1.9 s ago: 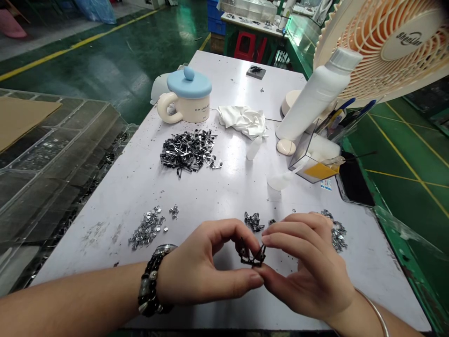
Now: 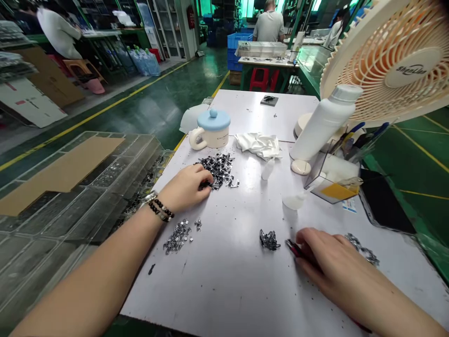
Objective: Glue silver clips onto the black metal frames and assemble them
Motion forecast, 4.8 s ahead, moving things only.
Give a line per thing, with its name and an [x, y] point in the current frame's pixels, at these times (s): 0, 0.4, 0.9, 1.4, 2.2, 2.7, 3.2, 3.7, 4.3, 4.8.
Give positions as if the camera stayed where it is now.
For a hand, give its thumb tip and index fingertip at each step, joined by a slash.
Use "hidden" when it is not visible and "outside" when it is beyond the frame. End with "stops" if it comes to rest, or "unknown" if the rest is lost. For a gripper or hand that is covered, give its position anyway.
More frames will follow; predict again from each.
black metal frame: hidden hidden [210, 175] [267, 251] [272, 267] [269, 258] [272, 263] stops
red utility knife: [303, 256] [323, 260] [314, 238] [317, 249] stops
white glue squeeze bottle: [293, 203] [293, 203] [293, 203] [293, 203] [293, 203] [318, 200] [332, 241] [325, 245] stops
left hand: [212, 187]/[212, 185] [228, 190]/[235, 181] [223, 176]/[221, 179] [262, 243]/[260, 256] [269, 276]/[267, 254] [268, 266]/[266, 247] [270, 269]/[270, 252] [270, 272]/[270, 255] stops
right hand: [301, 256]/[303, 255] [307, 228]/[313, 229] [297, 238]/[303, 237] [271, 267]/[272, 273] [298, 208]/[310, 192] [320, 195]/[327, 202] [327, 239]/[336, 248] [321, 242]/[336, 253] [319, 244]/[329, 253] [318, 246]/[332, 255]

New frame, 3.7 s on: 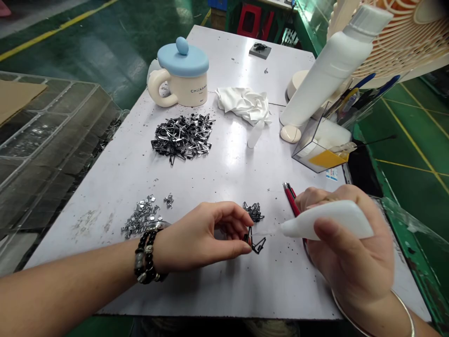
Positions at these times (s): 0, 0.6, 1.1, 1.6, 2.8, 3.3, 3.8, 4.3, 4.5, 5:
black metal frame: [255, 243] [255, 243] [255, 243] [255, 242] [256, 237] [256, 237] [256, 239] [260, 298] outside outside
white glue squeeze bottle: [328, 221] [328, 224] [327, 224] [348, 211] [348, 218] [348, 217] [316, 173] [287, 169] [286, 168] [284, 166]
left hand: [253, 252]/[253, 231] [253, 251]/[253, 231] [252, 252]/[253, 230] [253, 248]/[252, 228] [252, 244]/[250, 225] [253, 244]/[250, 224] [253, 249]/[251, 226] [254, 322]/[264, 281] outside/[267, 336] outside
right hand: [321, 218]/[335, 229] [318, 221]/[327, 229] [317, 223]/[331, 231] [349, 207]/[357, 221] [342, 213]/[348, 222] [344, 212]/[352, 225] [322, 174]/[338, 177] [286, 176]/[312, 162] [231, 204]/[227, 200] [160, 207]/[162, 214]

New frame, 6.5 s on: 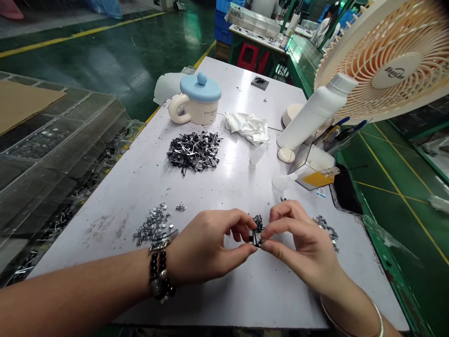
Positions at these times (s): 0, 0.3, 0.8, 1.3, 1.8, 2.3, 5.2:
black metal frame: [255, 239] [254, 239] [253, 240] [253, 239] [255, 245] [256, 245] [270, 264]
left hand: [251, 247]/[256, 233] [251, 247]/[256, 234] [251, 248]/[255, 235] [249, 249]/[254, 237] [254, 255]/[256, 240] [255, 256]/[255, 240] [269, 275]/[258, 250]

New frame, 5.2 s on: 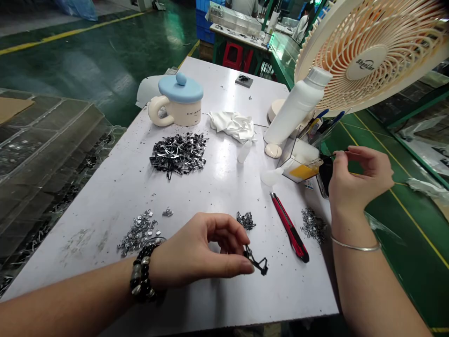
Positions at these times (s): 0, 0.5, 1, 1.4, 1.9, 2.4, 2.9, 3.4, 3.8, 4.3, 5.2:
black metal frame: [256, 261] [255, 258] [256, 258] [255, 259] [254, 257] [255, 257] [255, 256] [255, 256] [255, 254] [254, 254] [252, 251]
thin metal rod: hidden hidden [293, 223] [293, 224] [384, 163] hidden hidden hidden hidden hidden hidden
small silver clip: hidden hidden hidden hidden hidden hidden hidden hidden [308, 205] [322, 199] [277, 213]
left hand: [255, 273]/[246, 248] [255, 269]/[246, 246] [255, 270]/[247, 248] [256, 269]/[247, 246] [254, 266]/[245, 247] [254, 263]/[246, 246] [253, 260]/[246, 245] stops

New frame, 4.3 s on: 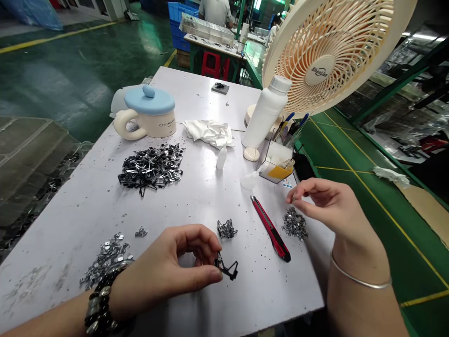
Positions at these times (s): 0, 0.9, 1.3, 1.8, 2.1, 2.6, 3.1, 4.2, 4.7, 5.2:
black metal frame: [227, 268] [226, 264] [222, 253] [220, 251] [220, 250] [220, 251] [219, 250] [222, 248] [223, 257] [221, 261]
small silver clip: [293, 200] [251, 220] [233, 230] [228, 237] [227, 240] [227, 241] [226, 242] hidden hidden hidden
left hand: [226, 274]/[219, 256] [225, 273]/[219, 256] [214, 263]/[215, 249] [216, 260]/[215, 246] [215, 261]/[214, 247] [216, 260]/[214, 247] [214, 259]/[214, 246] [213, 259]/[212, 241] [217, 249]/[230, 249] [223, 259]/[222, 260]
right hand: [297, 202]/[299, 200] [257, 219]/[254, 216] [250, 236]/[245, 228] [233, 244]/[228, 241] [231, 245]/[226, 243] [229, 246]/[225, 242] [228, 247]/[227, 243] [228, 258]/[232, 236] [230, 259]/[230, 248] [226, 261]/[225, 253]

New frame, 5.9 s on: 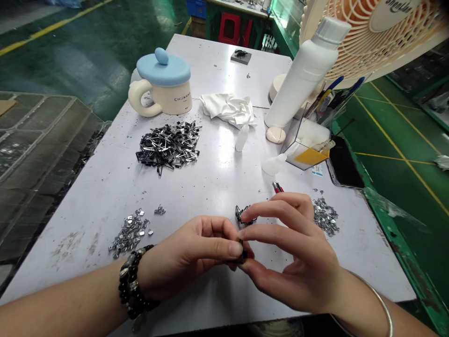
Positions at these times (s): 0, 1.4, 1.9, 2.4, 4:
black metal frame: [241, 253] [233, 244] [228, 240] [229, 240] [232, 246]
thin metal rod: hidden [341, 135] [322, 200] [282, 214] hidden
left hand: [243, 251]/[239, 250] [235, 238]/[229, 240] [230, 240]/[224, 239] [231, 238]/[226, 237] [234, 247]/[229, 246]
right hand: [247, 251]/[241, 241] [350, 134]/[355, 121] [385, 177]/[424, 161] [319, 199]/[340, 186] unknown

